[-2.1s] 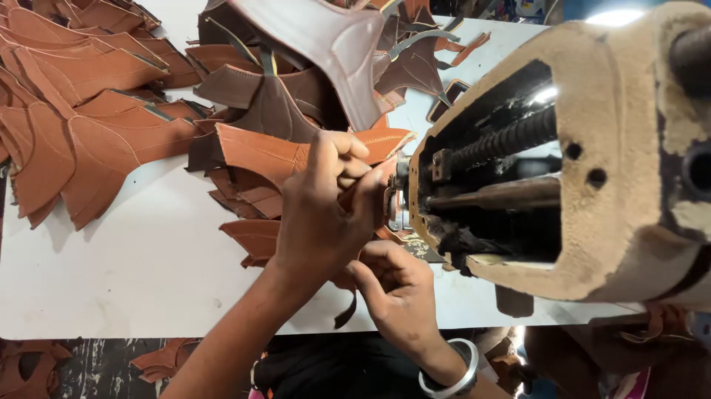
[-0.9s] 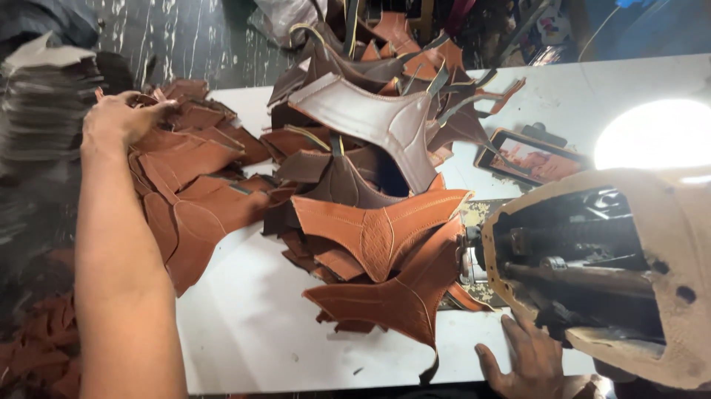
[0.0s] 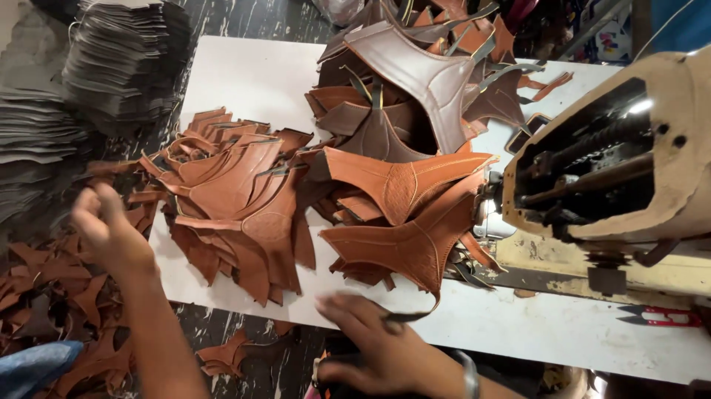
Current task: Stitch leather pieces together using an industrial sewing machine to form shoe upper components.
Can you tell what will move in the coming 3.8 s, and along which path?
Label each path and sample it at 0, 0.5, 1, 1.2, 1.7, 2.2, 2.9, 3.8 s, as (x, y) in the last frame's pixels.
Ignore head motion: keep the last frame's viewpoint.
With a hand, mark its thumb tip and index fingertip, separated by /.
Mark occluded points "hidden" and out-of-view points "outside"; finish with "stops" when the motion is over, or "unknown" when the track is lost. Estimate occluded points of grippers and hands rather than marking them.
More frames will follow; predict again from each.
stack of tan leather uppers: (244, 216) (230, 223) (236, 219) (236, 219) (239, 228) (234, 228) (247, 239) (229, 270)
bunch of dark brown leather uppers: hidden hidden hidden hidden hidden hidden (303, 213) (289, 229)
left hand: (103, 186)/(102, 193) (197, 240)/(173, 229) (223, 261)/(210, 241) (239, 273)/(240, 253) (221, 263)/(207, 265) (250, 280)/(207, 247) (279, 268)/(259, 278) (220, 260)/(240, 242)
right hand: (323, 377)/(322, 306) (248, 279)/(280, 217) (260, 268)/(300, 198) (271, 257)/(289, 207) (247, 283)/(286, 204) (268, 266)/(287, 209) (312, 254)/(298, 251) (303, 287)/(289, 241)

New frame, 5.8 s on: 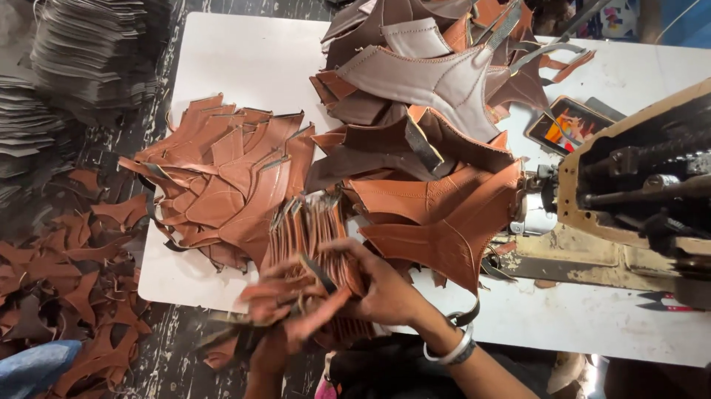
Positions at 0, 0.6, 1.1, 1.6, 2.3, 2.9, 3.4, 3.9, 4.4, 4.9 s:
stack of tan leather uppers: (309, 272) (318, 344) (479, 359) (474, 346) (466, 342) (455, 333) stops
bunch of dark brown leather uppers: (411, 150) (411, 150) (411, 150) (411, 150) (411, 150) (411, 150) (421, 114) (438, 86) (465, 88) (465, 88)
orange embossed leather upper: (450, 235) (450, 235) (450, 235) (450, 235) (450, 235) (450, 235) (450, 235) (450, 235) (450, 235) (476, 218)
orange embossed leather upper: (422, 199) (422, 199) (422, 199) (422, 199) (422, 199) (422, 199) (422, 199) (428, 182) (456, 170) (469, 157)
heap of glossy brown leather uppers: (439, 75) (439, 75) (439, 75) (439, 75) (439, 75) (439, 75) (450, 47) (453, 25) (468, 29) (468, 29)
right hand: (327, 313)/(323, 253) outside/(345, 334) (519, 390)/(529, 360) (496, 369)/(515, 327) (483, 392)/(517, 315) (508, 386)/(511, 339) (506, 369)/(503, 331) (488, 373)/(486, 313) (491, 382)/(488, 314) (492, 384)/(490, 312)

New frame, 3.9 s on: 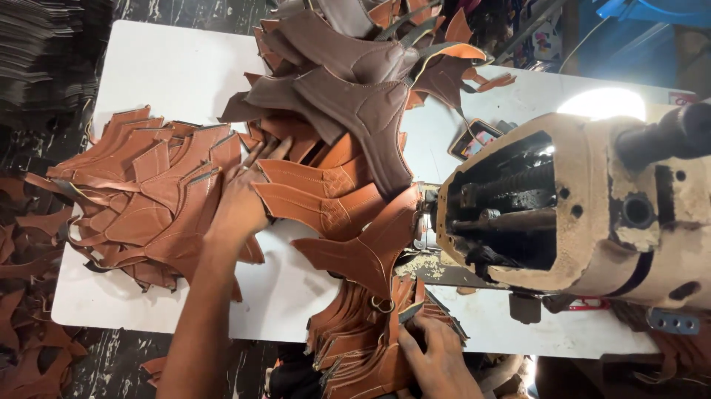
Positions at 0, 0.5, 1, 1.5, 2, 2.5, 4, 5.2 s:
stack of tan leather uppers: (367, 344) (362, 345) (362, 347) (364, 344) (362, 343) (361, 342) (360, 344) (378, 333)
bunch of dark brown leather uppers: (344, 111) (347, 122) (347, 122) (352, 122) (289, 103) (273, 108) stops
orange embossed leather upper: (367, 246) (367, 246) (377, 239) (370, 236) (374, 194) (350, 210) (353, 187) (355, 205)
orange embossed leather upper: (333, 205) (335, 202) (350, 188) (345, 201) (380, 131) (356, 126) stops
heap of glossy brown leather uppers: (355, 53) (353, 64) (353, 64) (353, 64) (386, 63) (384, 73) stops
left hand: (284, 195)/(286, 144) (346, 240)/(301, 181) (395, 289)/(349, 190) (327, 227)/(332, 191) (330, 155)/(362, 78) (317, 251)/(290, 177) (348, 230)/(339, 219) (359, 376)/(342, 320)
right hand: (397, 385)/(397, 327) (400, 393)/(398, 328) (399, 395)/(399, 326) (400, 394)/(396, 321) (402, 392)/(401, 322) (402, 394)/(400, 320) (402, 388)/(407, 305) (415, 353)/(411, 319)

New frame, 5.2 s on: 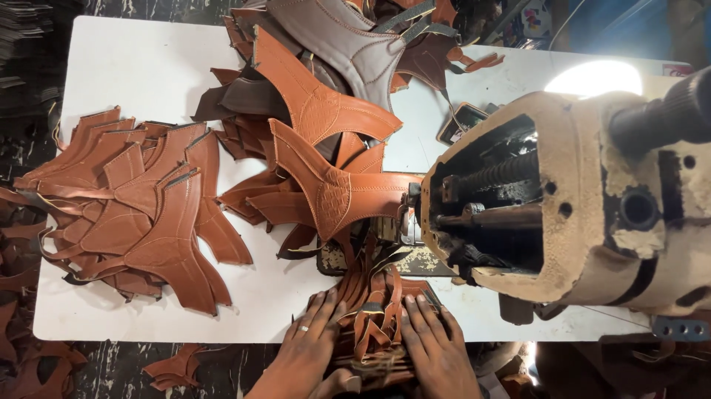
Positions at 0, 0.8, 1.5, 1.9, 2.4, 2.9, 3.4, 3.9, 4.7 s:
stack of tan leather uppers: (372, 327) (372, 336) (374, 335) (366, 306) (374, 292) (372, 307) (363, 325) (356, 327) (356, 327)
second stack of tan leather uppers: (131, 208) (131, 208) (131, 208) (131, 208) (131, 208) (131, 208) (140, 212) (131, 227) (140, 209)
left hand: (353, 372)/(336, 316) (353, 397)/(333, 317) (337, 359)/(330, 346) (366, 300)/(323, 240) (387, 306)/(338, 233) (386, 316)/(340, 250) (223, 241)/(180, 251) (189, 278)/(97, 286) (196, 224)/(139, 229)
right hand: (411, 346)/(406, 311) (409, 397)/(410, 352) (429, 371)/(430, 358) (388, 344)/(410, 250) (380, 334)/(417, 245) (372, 339)/(414, 260) (369, 353)/(394, 282) stops

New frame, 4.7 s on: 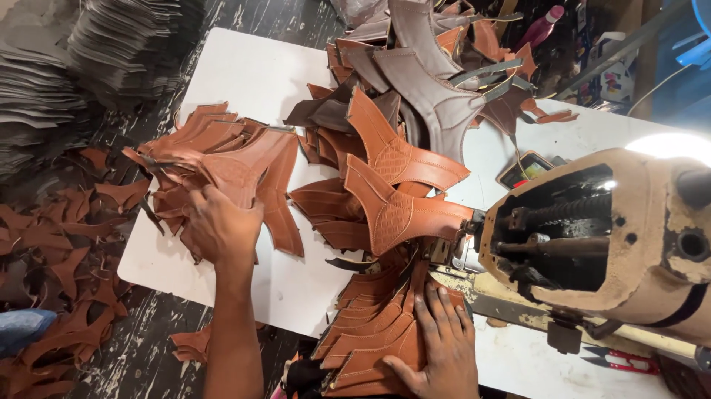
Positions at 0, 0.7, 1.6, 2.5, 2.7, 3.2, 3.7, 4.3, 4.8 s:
second stack of tan leather uppers: (222, 177) (232, 187) (221, 200) (224, 212) (234, 212) (248, 210) (193, 162) (215, 171) (235, 184)
left hand: (259, 201)/(212, 194) (305, 218)/(253, 219) (245, 220)/(211, 198) (258, 235)/(224, 237) (260, 244)/(240, 240) (280, 237)/(258, 230) (181, 146)/(150, 150) (231, 172)/(143, 168) (230, 201)/(209, 186)

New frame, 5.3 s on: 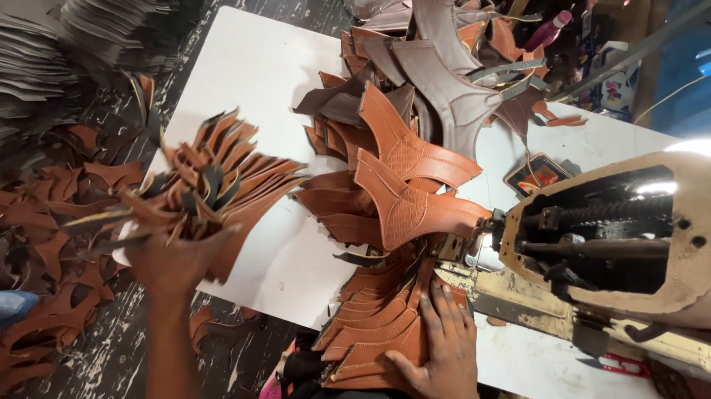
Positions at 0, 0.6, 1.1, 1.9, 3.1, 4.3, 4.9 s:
stack of tan leather uppers: (378, 327) (378, 327) (378, 327) (452, 309) (413, 318) (403, 306) (362, 296)
second stack of tan leather uppers: (211, 194) (234, 210) (376, 363) (409, 350) (408, 375) (405, 380) (361, 349)
left hand: (237, 230)/(186, 215) (241, 231)/(204, 192) (360, 324)/(353, 277) (391, 291)/(420, 246) (356, 286)/(352, 275) unknown
right hand: (388, 350)/(428, 293) (392, 351)/(430, 293) outside/(547, 381) (445, 394)/(468, 319) (508, 372)/(540, 323) (453, 304)/(462, 304) (436, 343)/(442, 368)

